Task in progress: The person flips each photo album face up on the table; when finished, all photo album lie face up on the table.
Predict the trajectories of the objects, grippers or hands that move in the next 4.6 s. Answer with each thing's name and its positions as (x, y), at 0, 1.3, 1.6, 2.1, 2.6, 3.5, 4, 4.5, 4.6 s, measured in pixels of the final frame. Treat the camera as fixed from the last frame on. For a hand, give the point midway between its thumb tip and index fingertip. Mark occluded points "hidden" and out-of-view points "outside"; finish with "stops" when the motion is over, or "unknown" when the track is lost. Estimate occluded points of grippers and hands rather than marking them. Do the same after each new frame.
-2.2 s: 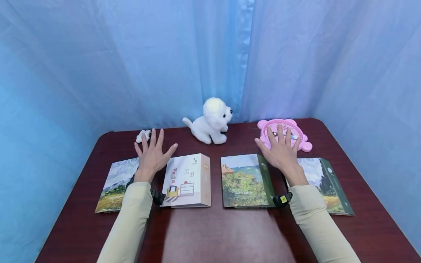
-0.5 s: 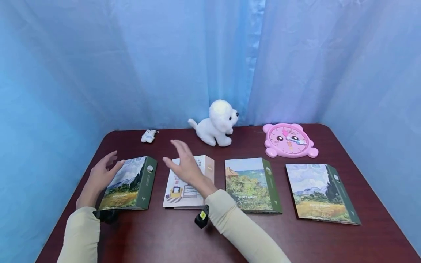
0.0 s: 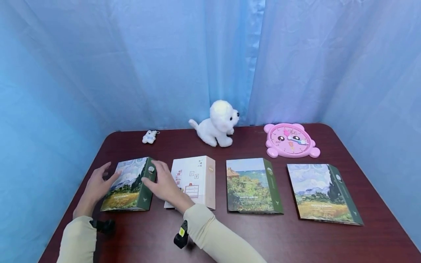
green photo album with wheat field cover: (130, 185) (133, 181) (138, 177) (140, 174) (134, 173) (121, 176) (122, 179) (122, 182) (122, 183)
left hand: (121, 166) (132, 173) (139, 168) (140, 162) (133, 159) (117, 160) (111, 167) (110, 175) (109, 174)
right hand: (152, 168) (148, 173) (148, 167) (152, 163) (144, 159) (136, 178) (135, 187) stops

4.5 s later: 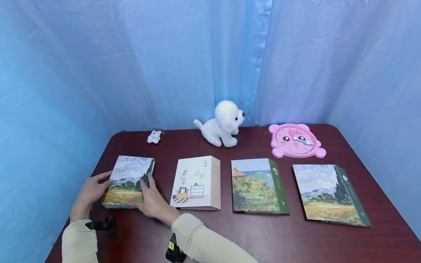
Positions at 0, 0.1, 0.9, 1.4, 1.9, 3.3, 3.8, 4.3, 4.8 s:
cream photo album with furniture illustration: (197, 183) (197, 183) (197, 183) (197, 183) (196, 184) (204, 174) (200, 171) (188, 171) (181, 173)
left hand: (116, 174) (115, 174) (133, 160) (168, 167) (181, 173) (201, 166) (198, 159) (185, 154) (176, 157)
right hand: (141, 190) (141, 189) (181, 160) (212, 162) (214, 172) (216, 159) (214, 155) (198, 155) (193, 166)

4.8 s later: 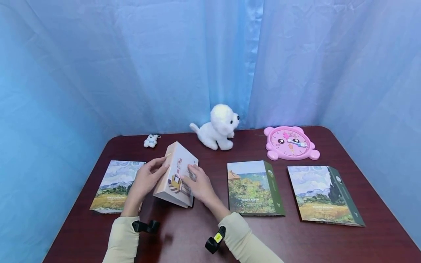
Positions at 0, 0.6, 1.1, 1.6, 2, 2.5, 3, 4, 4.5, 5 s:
cream photo album with furniture illustration: (177, 175) (175, 180) (175, 181) (172, 182) stops
left hand: (172, 160) (164, 169) (163, 171) (158, 172) (160, 164) (185, 160) (216, 166) (237, 182) (241, 181) (249, 174)
right hand: (189, 169) (189, 173) (189, 174) (188, 176) (194, 169) (217, 159) (247, 160) (269, 176) (267, 171) (266, 167)

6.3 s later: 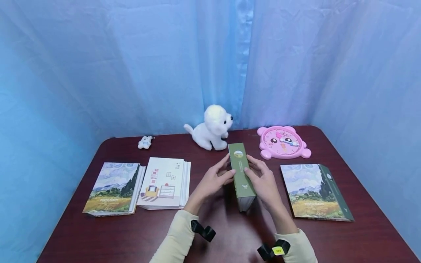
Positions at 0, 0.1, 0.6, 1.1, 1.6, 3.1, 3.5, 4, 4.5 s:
green photo album with seaside cottage cover: (242, 177) (239, 177) (226, 180) (221, 182) (221, 185) (216, 186) stops
left hand: (236, 161) (233, 161) (221, 162) (211, 167) (208, 171) (212, 162) (240, 167) (267, 177) (287, 184)
right hand: (248, 161) (245, 161) (232, 169) (231, 176) (230, 175) (250, 172) (279, 171) (317, 175) (335, 185)

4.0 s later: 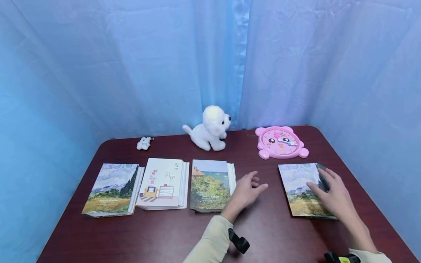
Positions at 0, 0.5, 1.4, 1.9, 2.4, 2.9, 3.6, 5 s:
green photo album with wheat field cover: (312, 191) (312, 191) (307, 189) (306, 185) (308, 181) (307, 180) (306, 175) (276, 181)
left hand: (265, 176) (285, 183) (286, 193) (290, 193) (301, 180) (304, 178) (299, 171) (268, 170)
right hand: (315, 174) (332, 184) (327, 183) (328, 178) (327, 171) (325, 172) (319, 163) (288, 178)

